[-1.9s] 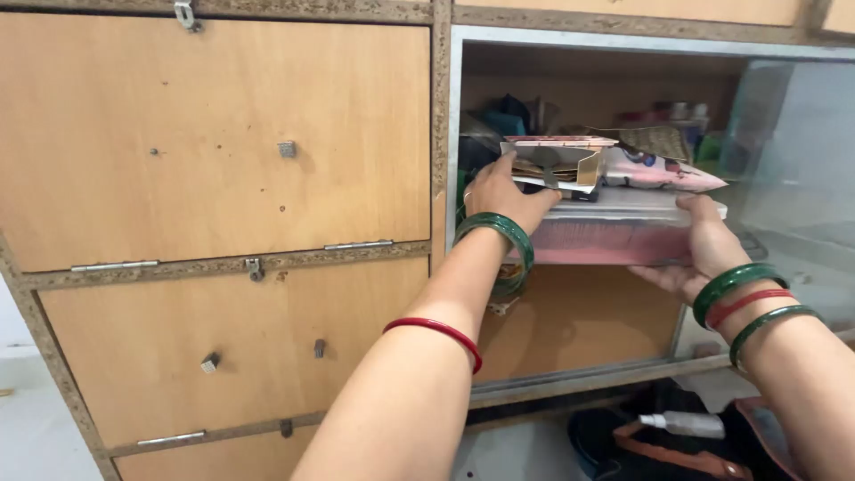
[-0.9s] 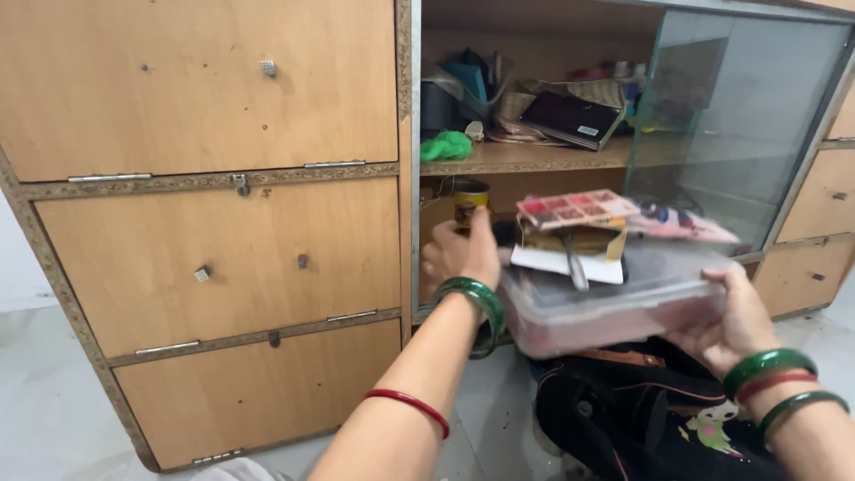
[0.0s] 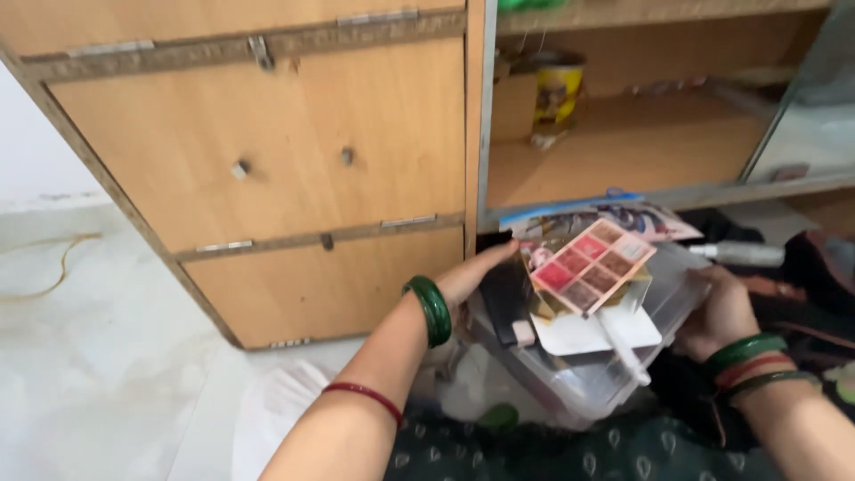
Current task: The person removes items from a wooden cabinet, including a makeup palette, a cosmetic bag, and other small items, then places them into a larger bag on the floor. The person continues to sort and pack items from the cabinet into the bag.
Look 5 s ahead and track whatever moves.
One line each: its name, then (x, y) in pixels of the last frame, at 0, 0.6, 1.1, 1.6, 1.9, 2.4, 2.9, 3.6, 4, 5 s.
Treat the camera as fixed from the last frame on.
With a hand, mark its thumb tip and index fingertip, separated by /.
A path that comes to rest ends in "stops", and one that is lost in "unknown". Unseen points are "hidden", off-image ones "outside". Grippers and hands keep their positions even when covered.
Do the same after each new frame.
clear plastic box stacked with makeup palette and pouch: (588, 305) (540, 334) (512, 341) (524, 340) (527, 338) (531, 255) stops
left hand: (507, 244)/(512, 266) (483, 280)/(486, 287) (459, 296)/(472, 306) (472, 313)/(478, 323) (477, 312)/(468, 311) (585, 203)/(599, 160) (635, 43)/(649, 8) (638, 20)/(624, 4) (639, 16)/(617, 10) (636, 14)/(615, 17)
right hand: (691, 267)/(655, 261) (628, 304)/(624, 312) (588, 341)/(592, 338) (592, 310)/(592, 312) (582, 335)/(608, 300) (602, 167)/(598, 156) (657, 50)/outside (672, 0)/(653, 7) (658, 12)/outside outside

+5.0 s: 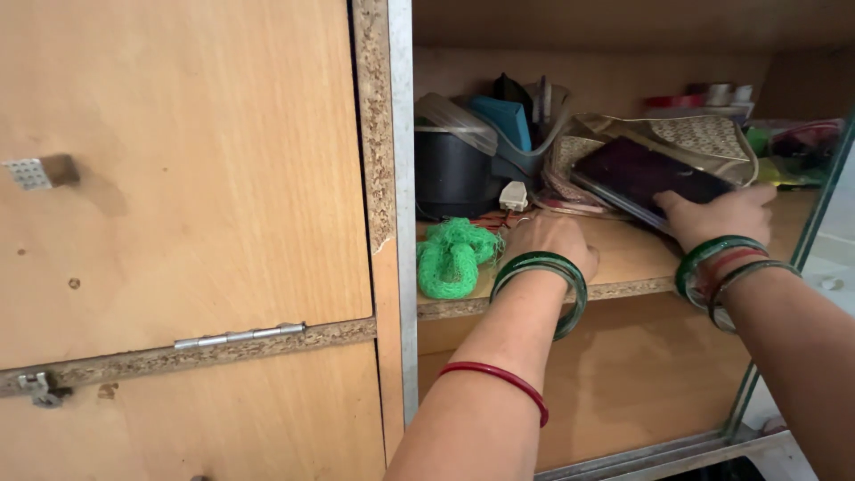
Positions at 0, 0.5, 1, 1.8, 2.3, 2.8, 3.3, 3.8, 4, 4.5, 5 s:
dark book with green edge: (651, 184) (614, 191) (608, 224) (661, 351) outside outside outside hidden hidden hidden hidden
gold and clear cosmetic bag: (661, 144) (661, 144) (661, 144) (661, 144) (661, 144) (661, 144) (661, 144) (661, 144) (661, 144) (661, 144) (636, 149)
left hand: (587, 248)/(563, 243) (585, 248)/(558, 215) (640, 232)/(585, 215) (637, 337)/(625, 269) (631, 458)/(607, 415) outside outside (599, 254)/(604, 241) (596, 276)/(589, 274) (590, 257)/(578, 240) (589, 247)/(571, 215)
right hand: (659, 198)/(760, 196) (645, 195)/(732, 193) (638, 211)/(636, 210) (656, 284)/(641, 289) outside outside outside (638, 248)/(648, 224) (609, 243)/(605, 236) (596, 237)/(597, 229) (596, 212)/(628, 185)

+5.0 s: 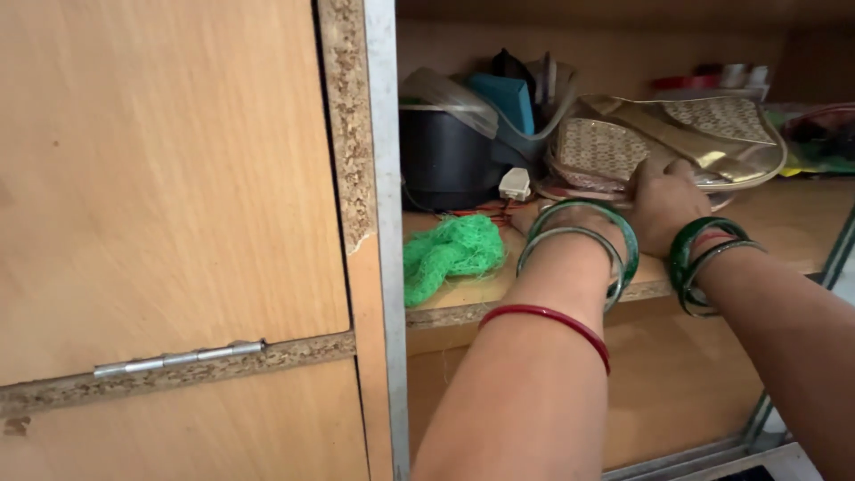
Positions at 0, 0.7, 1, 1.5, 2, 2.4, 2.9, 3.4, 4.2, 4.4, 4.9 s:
gold and clear cosmetic bag: (665, 144) (673, 144) (679, 146) (695, 174) (675, 175) (668, 182) (705, 191) (702, 212) (714, 214) (739, 233) (802, 243)
left hand: (600, 255)/(578, 218) (601, 251)/(567, 191) (604, 247)/(563, 180) (604, 174)/(535, 165) (606, 172)/(542, 170) (601, 173)/(545, 177) (628, 199)/(525, 179) (624, 191)/(542, 168) (641, 215)/(571, 180) (676, 287)/(583, 223) (621, 174)/(497, 168)
right hand: (604, 213)/(637, 184) (616, 206)/(633, 180) (603, 202)/(645, 181) (647, 215)/(684, 178) (578, 239)/(606, 184) (593, 224)/(601, 195) (609, 243)/(628, 210) (682, 284)/(691, 214) (715, 229)/(682, 233) (714, 239)/(690, 243) (796, 212)/(721, 235)

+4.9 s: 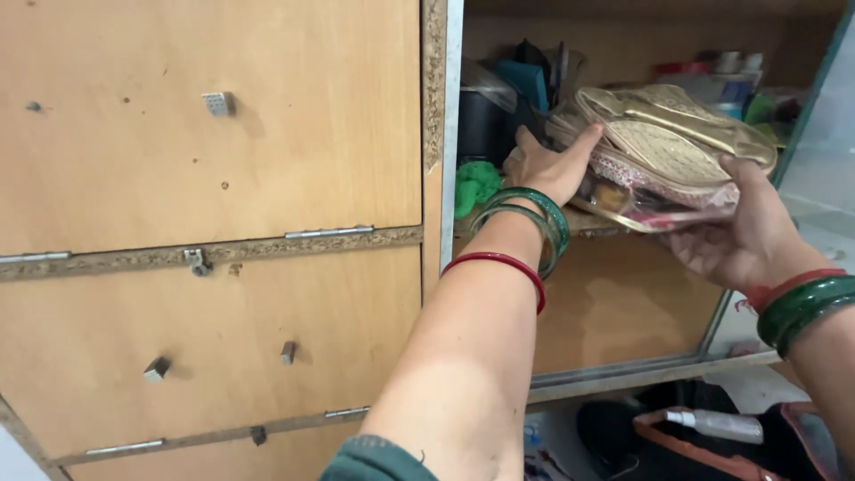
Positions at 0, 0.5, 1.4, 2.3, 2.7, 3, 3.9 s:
gold and clear cosmetic bag: (664, 156) (653, 157) (659, 171) (691, 244) (676, 378) (623, 464) outside
left hand: (601, 131)/(516, 127) (588, 149)/(551, 156) (578, 158)/(507, 155) (575, 243)/(545, 198) (534, 392)/(509, 337) (503, 476)/(499, 413) outside
right hand: (725, 161)/(678, 181) (677, 186)/(656, 186) (688, 189)/(668, 192) (794, 277)/(729, 270) (771, 370)/(728, 359) (719, 448)/(705, 436) (649, 480)/(669, 465)

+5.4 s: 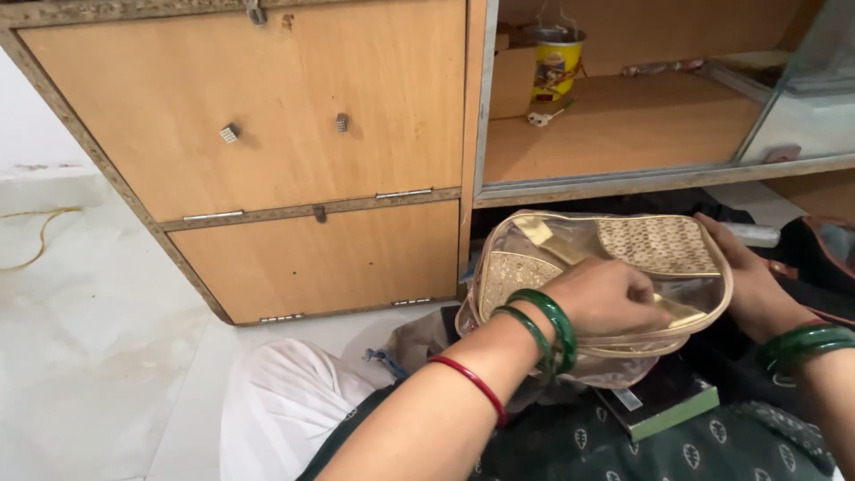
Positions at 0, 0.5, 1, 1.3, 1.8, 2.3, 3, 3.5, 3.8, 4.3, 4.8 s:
gold and clear cosmetic bag: (601, 283) (605, 297) (593, 306) (589, 309) (597, 306) (626, 314) (595, 288) stops
left hand: (663, 323)/(640, 320) (676, 242)/(646, 211) (650, 247)/(623, 218) (637, 247)/(610, 219) (510, 220)/(510, 222) (518, 219)/(530, 232) (618, 158)/(628, 133) outside outside outside (694, 158)/(706, 104)
right hand: (690, 264)/(698, 221) (671, 254)/(668, 229) (676, 253)/(667, 244) (680, 265)/(679, 251) (633, 244)/(635, 230) (571, 260)/(557, 242) (608, 175)/(609, 146) outside outside outside (701, 185)/(709, 139)

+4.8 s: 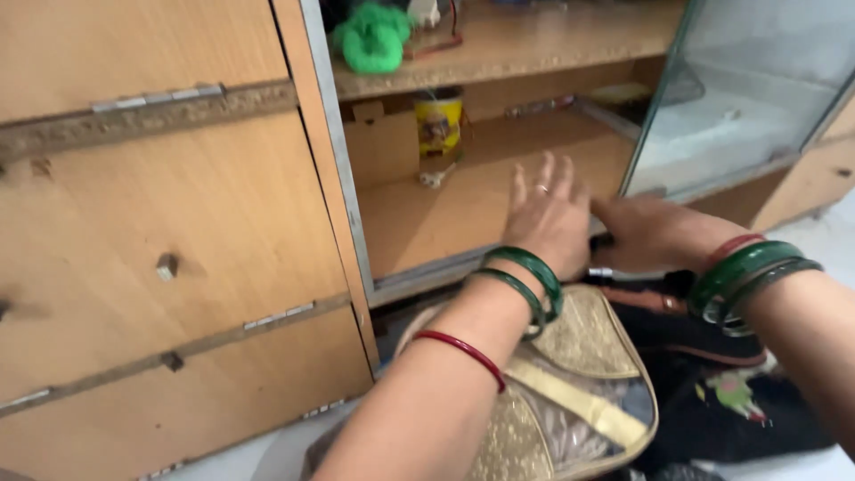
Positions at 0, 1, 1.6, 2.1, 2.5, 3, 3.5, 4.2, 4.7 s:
gold and clear cosmetic bag: (548, 387) (548, 387) (548, 387) (548, 387) (548, 387) (510, 403) (502, 401) (516, 418) (506, 394)
small clear spray bottle: (612, 274) (612, 274) (609, 270) (611, 278) (605, 292) (597, 314) (601, 332) (565, 369) hidden
left hand: (579, 238)/(578, 182) (557, 328)/(532, 325) (560, 300)/(549, 306) (565, 301)/(549, 319) (570, 315)/(556, 301) (574, 395)/(548, 338) (572, 450)/(554, 378) (534, 290)/(531, 264) (459, 288)/(445, 287)
right hand: (590, 264)/(588, 213) (598, 341)/(591, 325) (572, 296)/(589, 279) (576, 309)/(591, 274) (584, 306)/(601, 285) (610, 262)/(594, 269) (607, 270)/(595, 281) (579, 309)/(566, 316) (543, 355)/(549, 355)

